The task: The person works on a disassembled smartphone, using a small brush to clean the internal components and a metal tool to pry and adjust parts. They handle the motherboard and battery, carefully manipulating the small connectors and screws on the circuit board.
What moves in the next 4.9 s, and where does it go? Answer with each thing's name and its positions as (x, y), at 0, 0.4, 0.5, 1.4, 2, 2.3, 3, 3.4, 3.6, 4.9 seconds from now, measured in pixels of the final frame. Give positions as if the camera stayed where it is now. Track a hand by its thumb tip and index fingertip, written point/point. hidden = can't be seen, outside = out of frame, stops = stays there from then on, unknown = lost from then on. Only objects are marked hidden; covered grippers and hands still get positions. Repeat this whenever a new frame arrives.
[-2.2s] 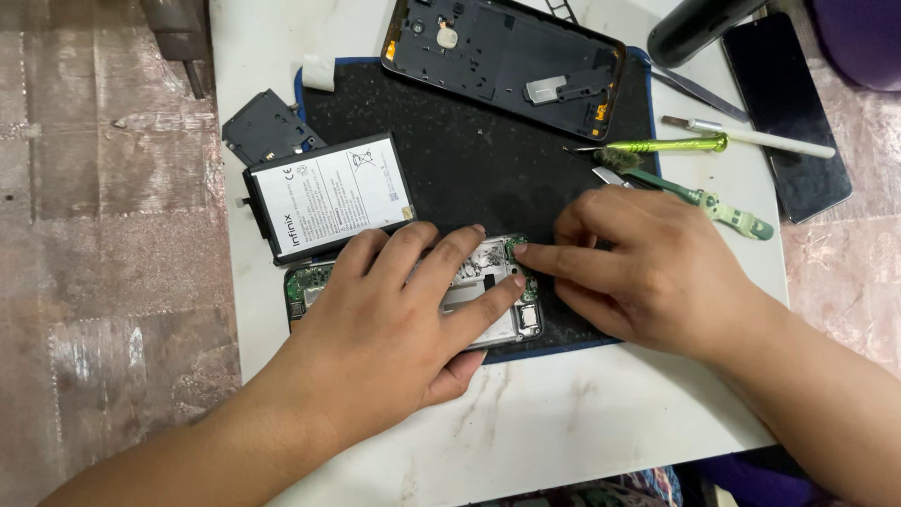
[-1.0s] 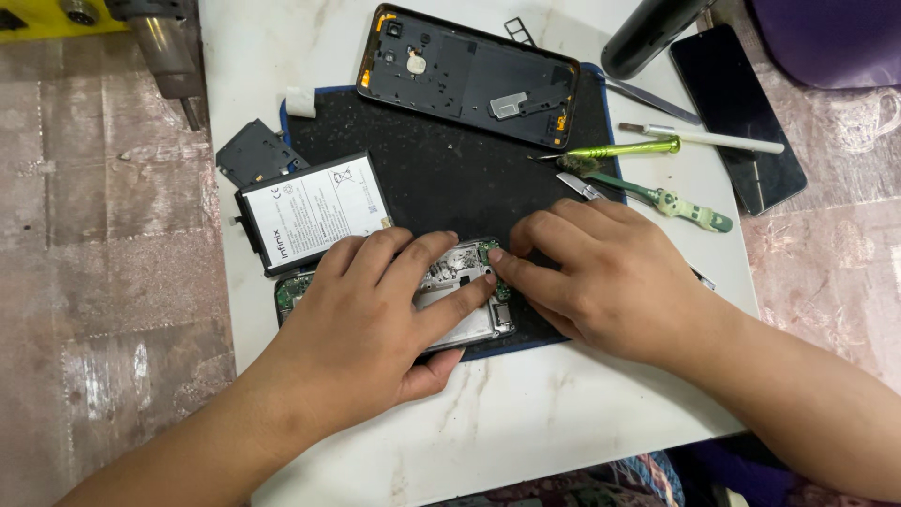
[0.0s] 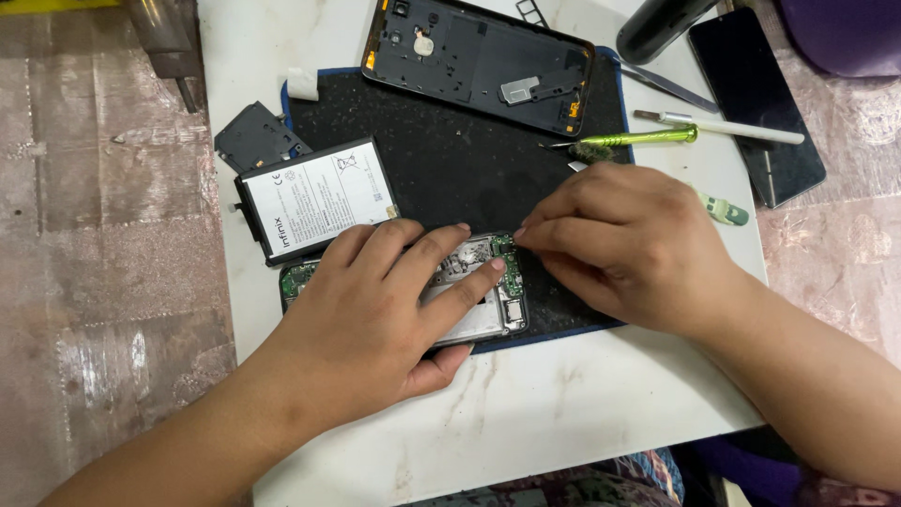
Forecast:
opened smartphone chassis with green circuit boards: (404, 296) (401, 300) (401, 300) (397, 314) (395, 314) (396, 313) (399, 309) (397, 308) (395, 307) (406, 310)
small black and silver speaker cover: (539, 89) (539, 89) (539, 89) (526, 95) (539, 273) (514, 307) (502, 301) stops
left hand: (461, 353)/(491, 268) (461, 358)/(489, 242) (460, 358)/(488, 238) (453, 369)/(483, 247) (459, 372)/(480, 244) (460, 376)/(479, 246) (459, 370)/(484, 272) (460, 369)/(482, 281) (458, 371)/(487, 278) (413, 289)/(399, 179)
right hand: (542, 254)/(534, 241) (539, 248)/(527, 235) (542, 244)/(530, 228) (559, 114)/(528, 68) (536, 273)/(535, 259) (534, 324)/(523, 301) (544, 333)/(507, 303) (553, 334)/(508, 299) (556, 336)/(516, 297) (522, 361)/(501, 250)

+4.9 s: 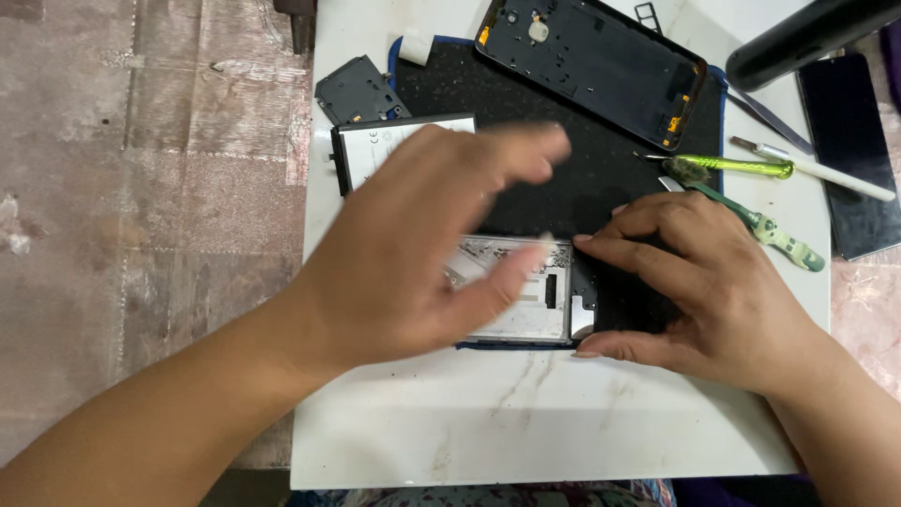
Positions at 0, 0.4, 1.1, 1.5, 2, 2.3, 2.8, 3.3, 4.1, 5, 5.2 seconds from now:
opened smartphone chassis with green circuit boards: (481, 289) (476, 287) (468, 282) (471, 280) (471, 283) (475, 279) (478, 275) (488, 286) (484, 285) (504, 308) (504, 308)
small black and silver speaker cover: (583, 292) (582, 294) (576, 292) (578, 290) (589, 287) (589, 287) (589, 287) (589, 287) (601, 288) hidden hidden
green toothbrush: (746, 215) (746, 215) (746, 215) (746, 215) (746, 215) (740, 211) (721, 182) (725, 203) stops
thin black antenna cable: hidden hidden hidden hidden hidden hidden hidden (632, 365) (602, 369) (569, 217) (505, 241)
left hand: (536, 266)/(541, 156) (541, 377)/(553, 271) (534, 360)/(559, 273) (531, 351)/(556, 272) (534, 353)/(560, 273) (539, 346)/(562, 268) (542, 343)/(560, 269) (518, 362)/(544, 247) (522, 364)/(556, 240) (502, 236)/(509, 170) (435, 257)/(432, 189)
right hand: (590, 357)/(591, 246) (590, 358)/(602, 258) (575, 335)/(585, 260) (579, 333)/(597, 272) (605, 360)/(597, 323) (776, 206)/(779, 191) (732, 204)/(746, 195) (688, 295)/(685, 279) (644, 349)/(618, 320) (642, 259)/(633, 239) (592, 272)/(564, 244)

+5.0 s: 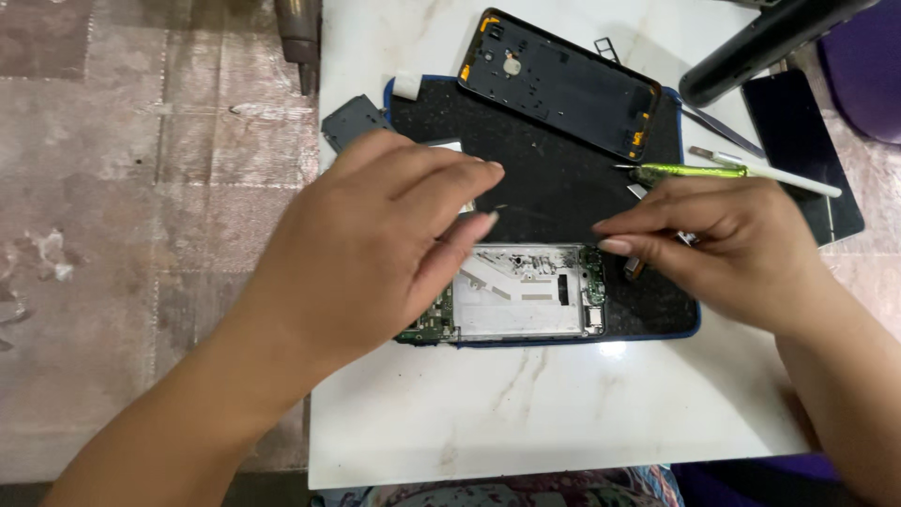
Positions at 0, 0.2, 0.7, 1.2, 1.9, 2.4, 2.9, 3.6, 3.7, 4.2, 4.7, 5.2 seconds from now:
thin black antenna cable: (552, 218) (495, 243) (489, 248) (512, 236) stops
left hand: (485, 229)/(486, 172) (429, 252)/(422, 194) (428, 374)/(418, 226) (452, 360)/(440, 226) (456, 353)/(440, 250) (460, 353)/(441, 251) (458, 358)/(443, 251) (460, 362)/(447, 253) stops
right hand: (622, 250)/(612, 233) (577, 265)/(548, 241) (559, 266)/(538, 244) (587, 243)/(572, 218) (591, 258)/(568, 228) (597, 262)/(566, 229) (588, 250)/(570, 227) (590, 256)/(568, 231) stops

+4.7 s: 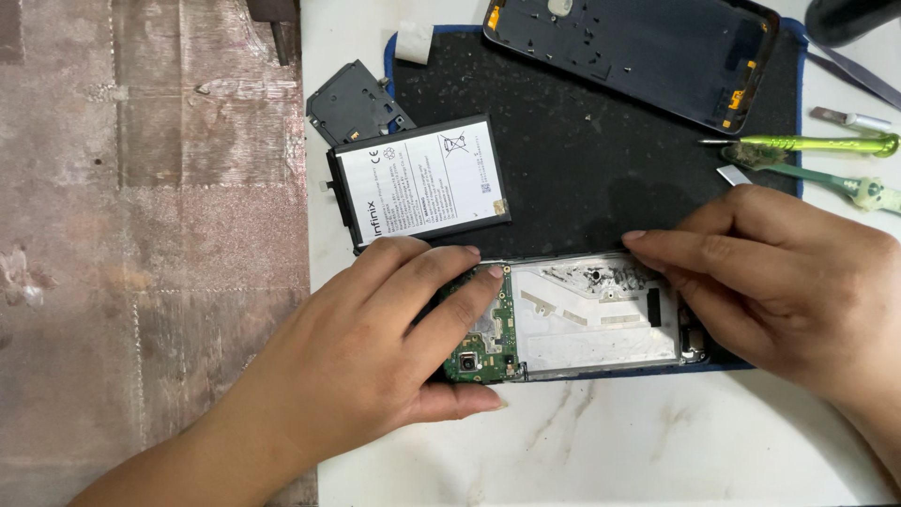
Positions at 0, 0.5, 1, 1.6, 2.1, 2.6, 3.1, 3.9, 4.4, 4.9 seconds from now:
opened smartphone chassis with green circuit boards: (562, 318) (562, 317) (562, 318) (565, 346) (568, 344) (577, 340) (574, 337) stops
thin black antenna cable: (569, 255) (567, 254) (566, 258) (494, 287) (506, 281) (511, 278) (509, 276) (510, 274) (505, 272) (502, 274)
left hand: (494, 417)/(487, 282) (498, 417)/(486, 281) (501, 411)/(486, 278) (498, 438)/(482, 298) (498, 438)/(489, 295) (507, 430)/(496, 296) (507, 423)/(496, 294) (507, 416)/(494, 291) stops
right hand: (672, 271)/(642, 232) (674, 274)/(639, 234) (647, 274)/(638, 240) (544, 318)/(512, 283) (555, 290)/(531, 276) (553, 286)/(535, 272) (547, 291)/(535, 274) (543, 292)/(529, 271) (554, 319)/(527, 279) (575, 312)/(528, 275)

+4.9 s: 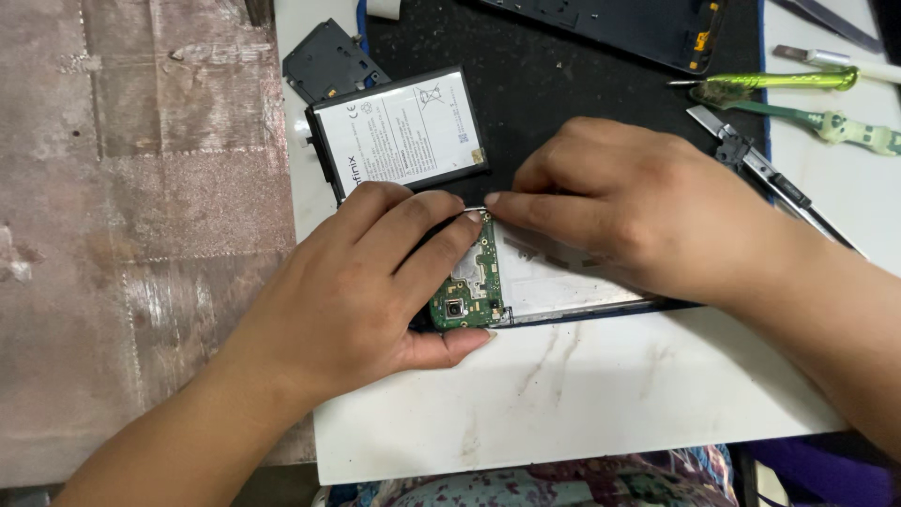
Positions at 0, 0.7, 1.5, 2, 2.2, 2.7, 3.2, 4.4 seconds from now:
opened smartphone chassis with green circuit boards: (542, 263) (532, 270) (531, 264) (526, 260) (524, 261) (515, 262) (508, 264) (500, 261)
thin black antenna cable: (477, 208) (491, 213) (527, 204) (528, 197) (566, 200) (572, 202) (587, 200) (591, 196)
left hand: (481, 347)/(466, 226) (476, 351)/(468, 226) (469, 342)/(465, 224) (482, 330)/(454, 232) (548, 332)/(546, 205) (549, 338)/(550, 204) (538, 340)/(544, 205) (536, 329)/(557, 202)
right hand: (549, 244)/(501, 207) (562, 258)/(505, 217) (619, 237)/(562, 201) (627, 235)/(574, 199) (630, 238)/(574, 199) (625, 237)/(590, 206) (683, 193)/(655, 162) (649, 228)/(613, 200)

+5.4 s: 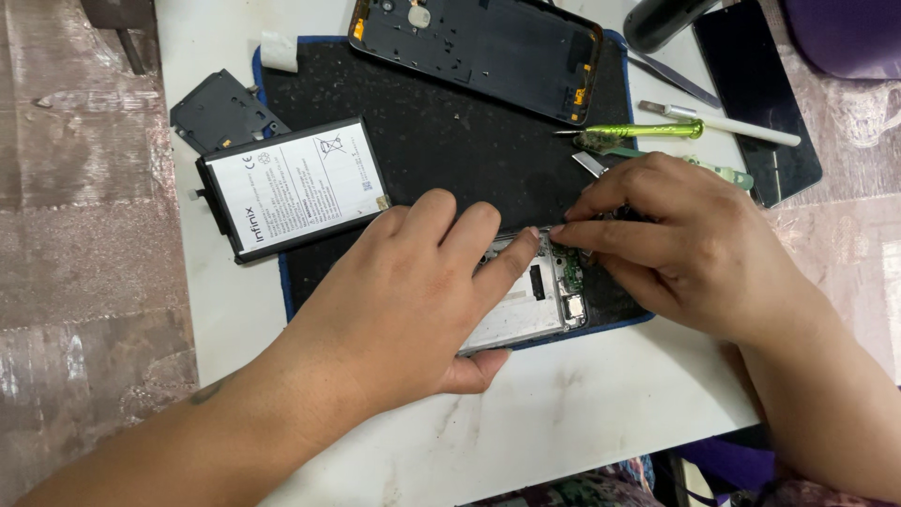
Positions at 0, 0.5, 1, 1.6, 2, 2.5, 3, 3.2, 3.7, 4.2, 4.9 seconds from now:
left hand: (498, 364)/(520, 235) (502, 368)/(521, 244) (498, 364)/(525, 238) (513, 359)/(540, 248) (518, 353)/(542, 244) (522, 356)/(542, 258) stops
right hand: (601, 250)/(568, 232) (613, 255)/(586, 238) (594, 271)/(586, 244) (605, 280)/(590, 252) (604, 295)/(576, 260) (601, 295)/(573, 261) (601, 295)/(575, 257) (598, 295)/(574, 262) (606, 295)/(575, 257) (610, 305)/(574, 259) (610, 307)/(569, 258)

